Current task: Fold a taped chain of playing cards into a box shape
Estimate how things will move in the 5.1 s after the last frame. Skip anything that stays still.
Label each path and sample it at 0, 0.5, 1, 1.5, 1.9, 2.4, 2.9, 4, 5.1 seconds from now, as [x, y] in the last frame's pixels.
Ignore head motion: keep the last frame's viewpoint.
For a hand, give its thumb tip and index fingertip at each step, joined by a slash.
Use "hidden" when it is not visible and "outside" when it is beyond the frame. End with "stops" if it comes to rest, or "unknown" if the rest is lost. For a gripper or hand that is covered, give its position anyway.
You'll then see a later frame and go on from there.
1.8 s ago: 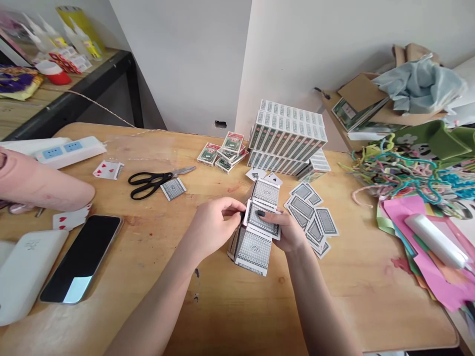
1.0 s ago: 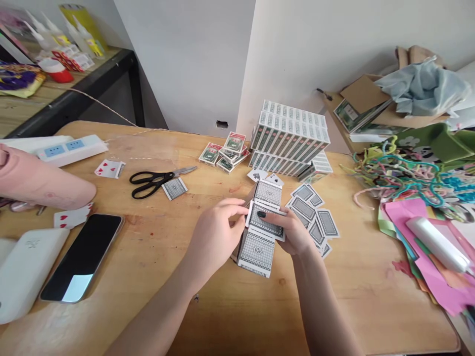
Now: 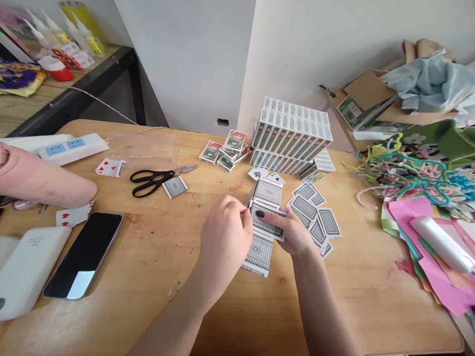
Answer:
taped chain of playing cards: [263, 225] [261, 227] [261, 230] [261, 230] [259, 229] [249, 220] [253, 221] stops
left hand: [245, 212]/[248, 220] [247, 208]/[254, 206] [248, 212]/[257, 205] [244, 214]/[255, 207] [241, 213]/[252, 209] [235, 205]/[230, 219] [235, 208]/[236, 219] [240, 207]/[244, 215] [233, 214]/[229, 197]
right hand: [260, 214]/[257, 211] [262, 215]/[257, 210] [267, 217]/[259, 212] [275, 221]/[273, 235] [277, 216]/[276, 249] [264, 198]/[251, 199] [264, 203]/[253, 203] [260, 214]/[251, 206] [253, 210]/[250, 206]

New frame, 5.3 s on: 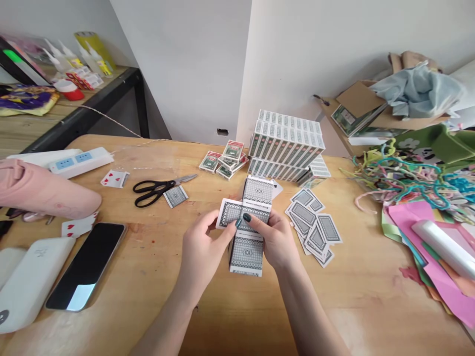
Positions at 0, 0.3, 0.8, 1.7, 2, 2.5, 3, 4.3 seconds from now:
taped chain of playing cards: [251, 225] [250, 224] [256, 225] [257, 228] [249, 224] [240, 197] [259, 189] [269, 187]
left hand: [234, 225]/[231, 212] [232, 222]/[233, 234] [242, 225]/[249, 213] [242, 236]/[248, 219] [245, 237]/[245, 219] [228, 185]/[228, 198] [246, 199]/[246, 209] [257, 225]/[269, 210]
right hand: [247, 216]/[246, 212] [244, 216]/[244, 211] [247, 217]/[249, 220] [249, 222]/[254, 222] [247, 202]/[246, 210] [239, 183]/[236, 179] [265, 176]/[265, 170] [278, 172]/[276, 164]

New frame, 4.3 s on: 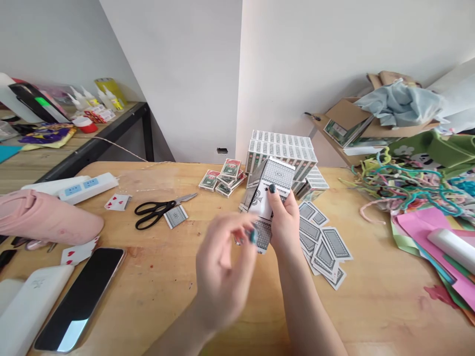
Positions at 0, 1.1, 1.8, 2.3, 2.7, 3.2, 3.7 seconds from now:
taped chain of playing cards: [266, 203] [247, 212] [253, 208] [251, 207] [246, 212] [240, 212] [255, 194]
right hand: [272, 188]/[271, 180] [251, 196]/[253, 193] [248, 198]/[252, 194] [253, 195]/[249, 192] [248, 200]/[244, 194] [251, 206]/[245, 198] [255, 198]/[254, 188]

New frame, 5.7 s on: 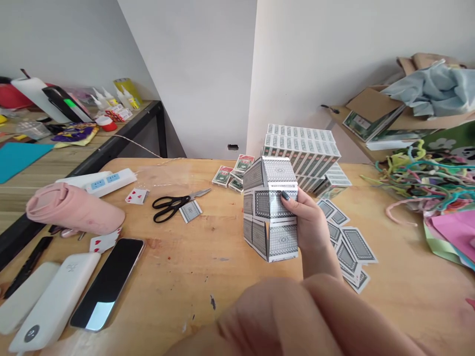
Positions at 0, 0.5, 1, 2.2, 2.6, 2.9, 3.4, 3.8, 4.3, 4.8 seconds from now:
taped chain of playing cards: [270, 209] [269, 210] [262, 201] [267, 217] [267, 215] [265, 215] [259, 219] [263, 228] [259, 233] [255, 231]
right hand: [280, 196]/[276, 185] [278, 195]/[273, 183] [278, 196]/[269, 182] [268, 205]/[287, 180] [265, 198]/[286, 183] [266, 199]/[283, 184] [266, 194]/[274, 186] [271, 201]/[274, 189] [269, 202]/[270, 191] [266, 201]/[268, 191]

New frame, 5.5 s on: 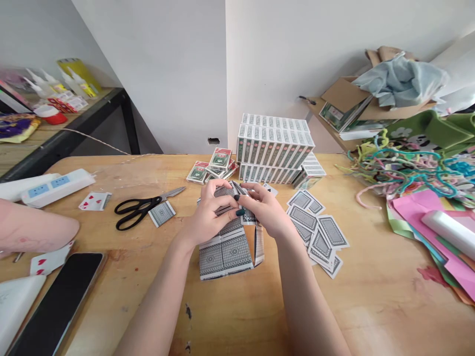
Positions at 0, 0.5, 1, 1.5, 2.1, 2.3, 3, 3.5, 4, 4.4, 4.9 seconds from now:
left hand: [240, 209]/[237, 215] [239, 212]/[235, 215] [239, 220]/[233, 217] [238, 220]/[231, 218] [243, 232]/[232, 216] [240, 229]/[231, 216] [236, 228]/[228, 218] [231, 235]/[227, 232] [231, 233]/[222, 207] [208, 194]/[210, 183] [208, 194]/[212, 195]
right hand: [239, 199]/[239, 187] [239, 202]/[239, 185] [242, 202]/[240, 187] [242, 204]/[241, 186] [242, 202]/[242, 187] [241, 202]/[241, 187] [237, 206]/[239, 187] [235, 207]/[237, 188] stops

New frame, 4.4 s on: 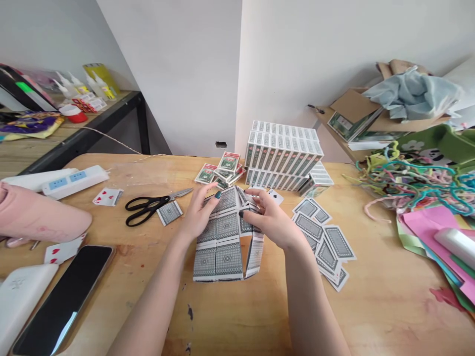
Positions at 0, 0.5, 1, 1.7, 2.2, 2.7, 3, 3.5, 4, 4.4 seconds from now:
taped chain of playing cards: [228, 233] [227, 233] [227, 234] [236, 229] [236, 230] [238, 231] [239, 231] [242, 232] [248, 231] [253, 245]
left hand: [216, 196]/[218, 185] [216, 196]/[218, 197] [215, 196]/[217, 201] [240, 237]/[229, 179] [236, 236]/[228, 181] [236, 227]/[231, 182] [232, 220]/[230, 183] [236, 221]/[230, 184] [236, 225]/[226, 180] [228, 223]/[240, 218]
right hand: [243, 214]/[244, 195] [241, 213]/[241, 193] [238, 214]/[241, 195] [235, 203]/[249, 185] [234, 218]/[245, 188] [237, 218]/[248, 191] [240, 212]/[245, 186] [237, 217]/[243, 186] [239, 217]/[241, 186] [242, 232]/[240, 192]

